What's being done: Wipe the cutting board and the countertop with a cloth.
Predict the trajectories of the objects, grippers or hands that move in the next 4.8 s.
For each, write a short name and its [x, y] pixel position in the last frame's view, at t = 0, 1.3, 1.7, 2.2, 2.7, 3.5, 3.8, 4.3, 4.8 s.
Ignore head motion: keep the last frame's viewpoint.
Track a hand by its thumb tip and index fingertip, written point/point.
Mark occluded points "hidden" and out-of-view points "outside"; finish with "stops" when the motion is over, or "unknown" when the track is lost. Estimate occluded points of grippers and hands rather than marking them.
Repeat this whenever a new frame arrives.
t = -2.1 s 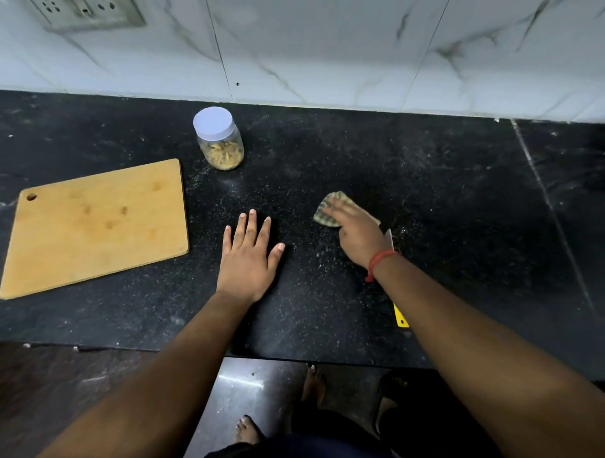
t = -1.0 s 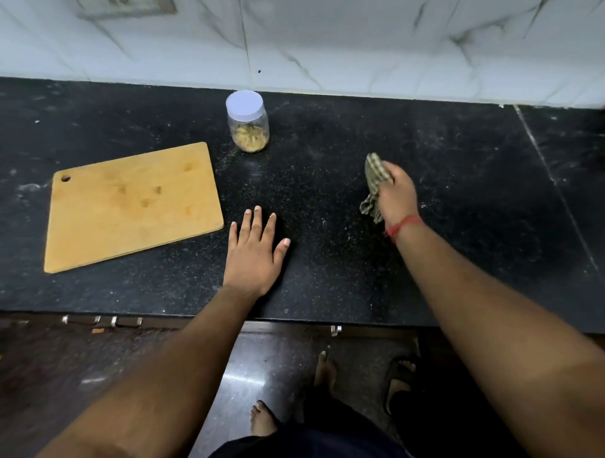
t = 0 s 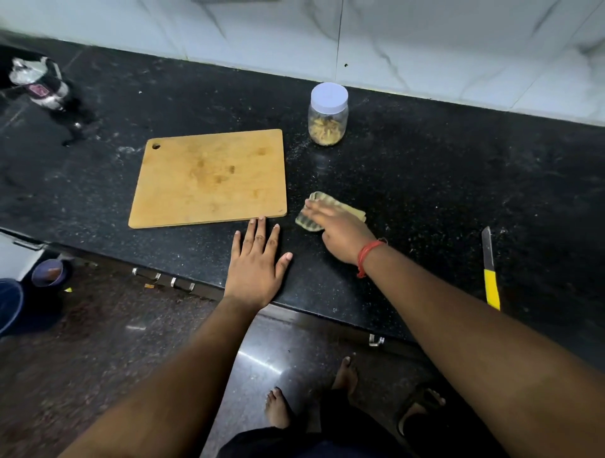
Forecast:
checkered green cloth: [326, 209] [317, 219] [269, 294] [424, 256] [385, 340] [420, 349] [436, 288] [407, 192] [451, 109]
left hand: [287, 251]/[274, 226] [239, 257]/[227, 234] [231, 262]/[219, 237] [300, 277]/[294, 242] [364, 278]/[357, 243] [396, 296]/[388, 258] [375, 274]/[367, 239] [367, 183]/[351, 160] [374, 154]/[360, 132]
right hand: [332, 226]/[304, 204] [317, 238]/[298, 212] [279, 314]/[245, 299] [432, 287]/[413, 253] [416, 356]/[385, 327] [443, 359]/[420, 332] [450, 302]/[445, 280] [421, 200]/[408, 191] [441, 129]/[459, 98]

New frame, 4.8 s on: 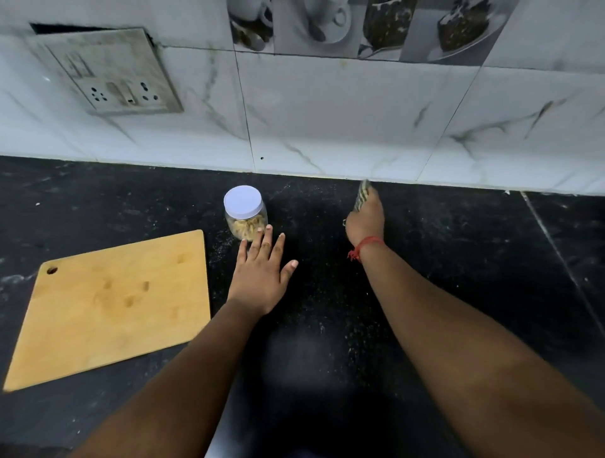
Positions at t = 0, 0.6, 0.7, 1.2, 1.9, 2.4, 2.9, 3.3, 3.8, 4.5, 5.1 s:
checkered green cloth: [361, 197] [343, 205] [343, 205] [340, 202] [351, 212] stops
clear jar with lavender lid: [246, 213] [246, 213] [246, 213] [246, 213] [246, 213] [246, 213] [273, 206] [275, 206] [269, 209] stops
wooden cutting board: [115, 305] [115, 305] [115, 305] [115, 305] [115, 305] [115, 305] [115, 305] [115, 305] [115, 305] [120, 301] [214, 324]
left hand: [292, 259]/[279, 231] [300, 255]/[290, 230] [299, 254]/[290, 230] [303, 255]/[293, 231] [287, 273]/[279, 244] [231, 242]/[217, 222] [254, 202]/[252, 192] [258, 202]/[255, 190] [219, 235]/[207, 216] [55, 296]/[39, 303] [146, 288]/[128, 288]
right hand: [356, 217]/[366, 187] [341, 215]/[350, 206] [343, 214]/[354, 206] [335, 213]/[346, 192] [298, 235]/[311, 209] [253, 229]/[278, 207] [273, 219]/[294, 198] [271, 226]/[291, 203] [248, 239]/[278, 218] [178, 263]/[203, 253] [290, 289]/[302, 289]

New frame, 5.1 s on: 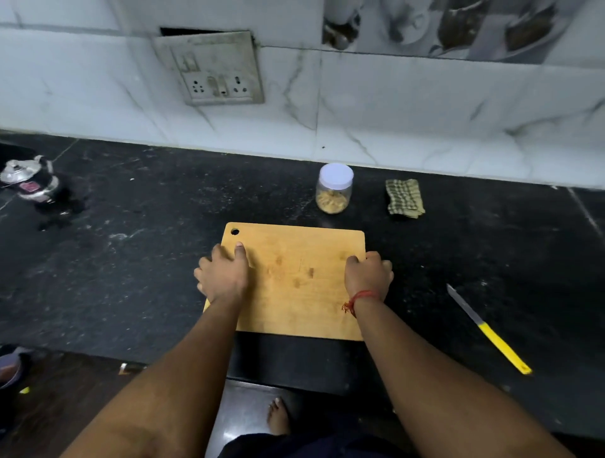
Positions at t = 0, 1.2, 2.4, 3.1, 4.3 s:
wooden cutting board: [291, 280] [351, 312] [363, 312] stops
yellow-handled knife: [486, 328] [486, 328] [486, 328] [464, 320] [420, 308]
left hand: [238, 244]/[218, 246] [307, 280]/[283, 279] [398, 312]/[381, 277] [386, 304]/[368, 272] [376, 302]/[359, 270]
right hand: [357, 255]/[365, 258] [421, 300]/[426, 301] [493, 340]/[504, 328] [462, 323]/[477, 319] [420, 310]/[431, 303]

